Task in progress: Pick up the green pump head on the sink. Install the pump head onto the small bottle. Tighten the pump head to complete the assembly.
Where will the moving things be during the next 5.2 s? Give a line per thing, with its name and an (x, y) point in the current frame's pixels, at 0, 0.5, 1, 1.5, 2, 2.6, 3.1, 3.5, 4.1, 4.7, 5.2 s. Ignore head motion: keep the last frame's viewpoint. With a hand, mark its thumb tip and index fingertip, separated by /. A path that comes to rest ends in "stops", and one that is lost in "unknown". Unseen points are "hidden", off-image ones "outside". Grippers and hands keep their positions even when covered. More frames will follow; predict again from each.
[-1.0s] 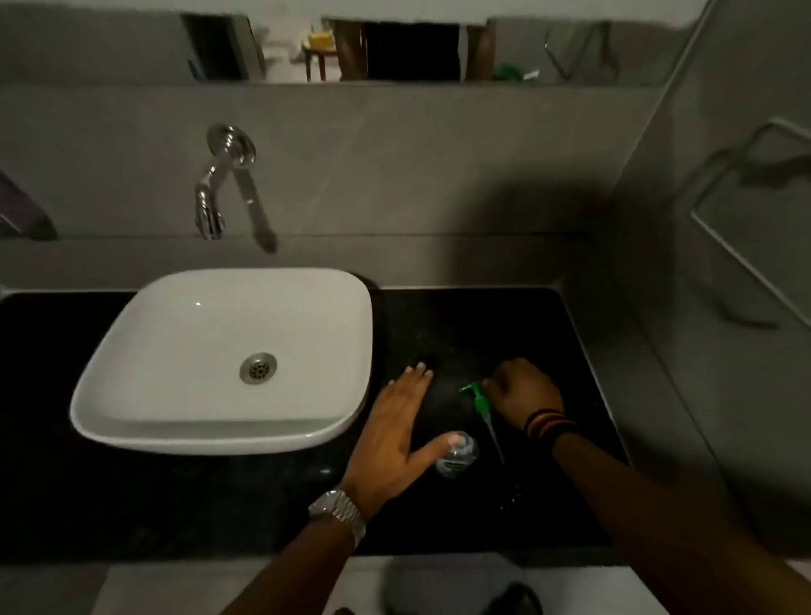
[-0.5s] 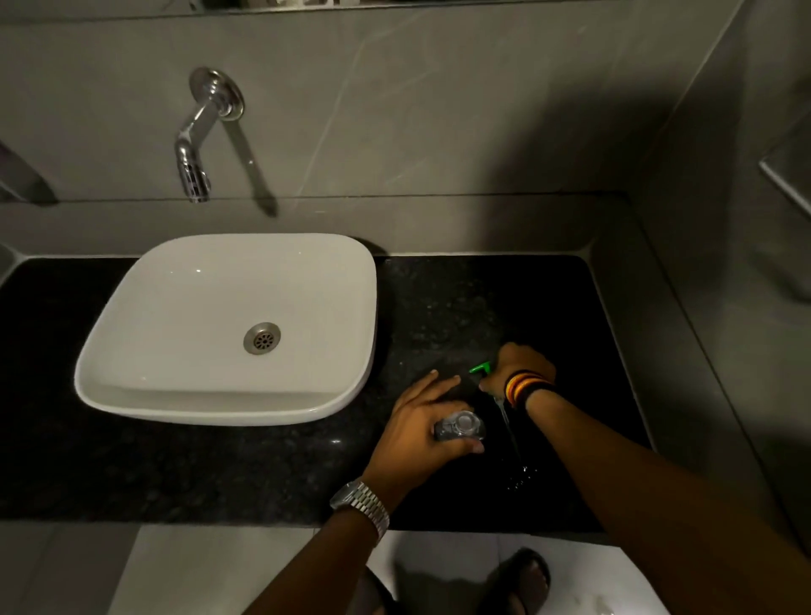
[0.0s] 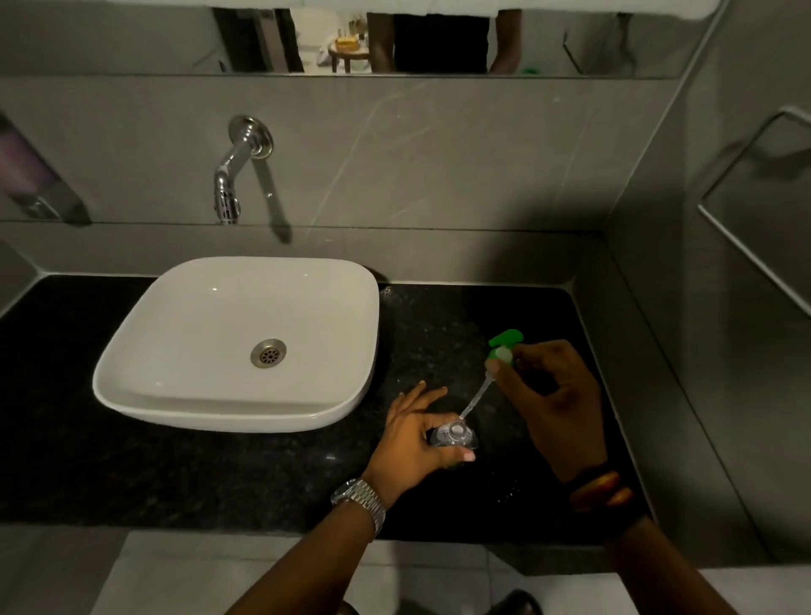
green pump head with dip tube: (503, 347) (467, 408) (456, 427) (453, 425) (459, 429) (457, 427) (456, 426) (456, 423) (464, 424) (456, 428) (462, 417)
right hand: (495, 365)/(503, 355) (463, 424)/(470, 411) (457, 438)/(460, 416) (452, 438)/(465, 426) (461, 442)/(454, 420) (455, 444)/(462, 429) (455, 444)/(467, 430) (454, 444)/(452, 417) (447, 437)/(468, 424) (459, 444)/(458, 423) (443, 430)/(466, 419)

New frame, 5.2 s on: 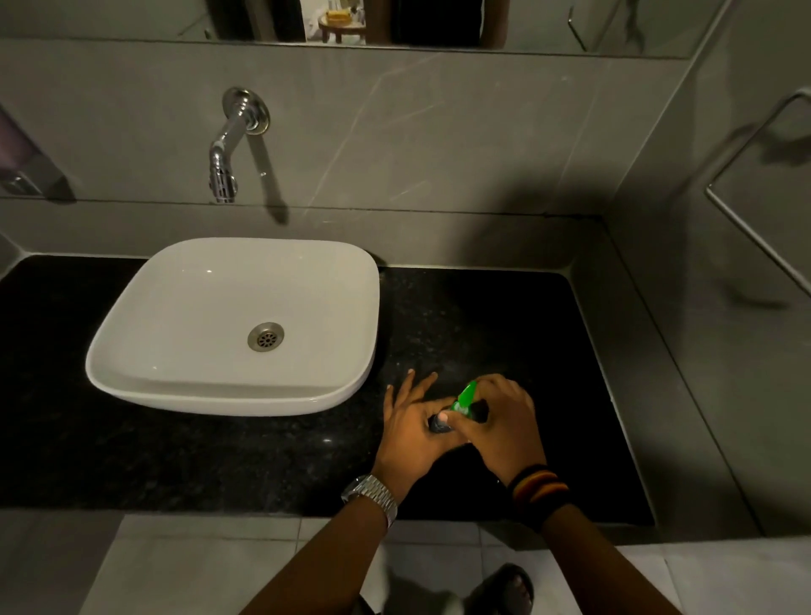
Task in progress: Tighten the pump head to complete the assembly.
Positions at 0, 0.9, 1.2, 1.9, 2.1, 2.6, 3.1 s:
right hand: (446, 412)/(468, 401) (452, 429)/(454, 399) (449, 426)/(467, 406) (456, 428)/(457, 398) (456, 429)/(460, 407) (485, 426)/(485, 410) (464, 413)/(468, 424)

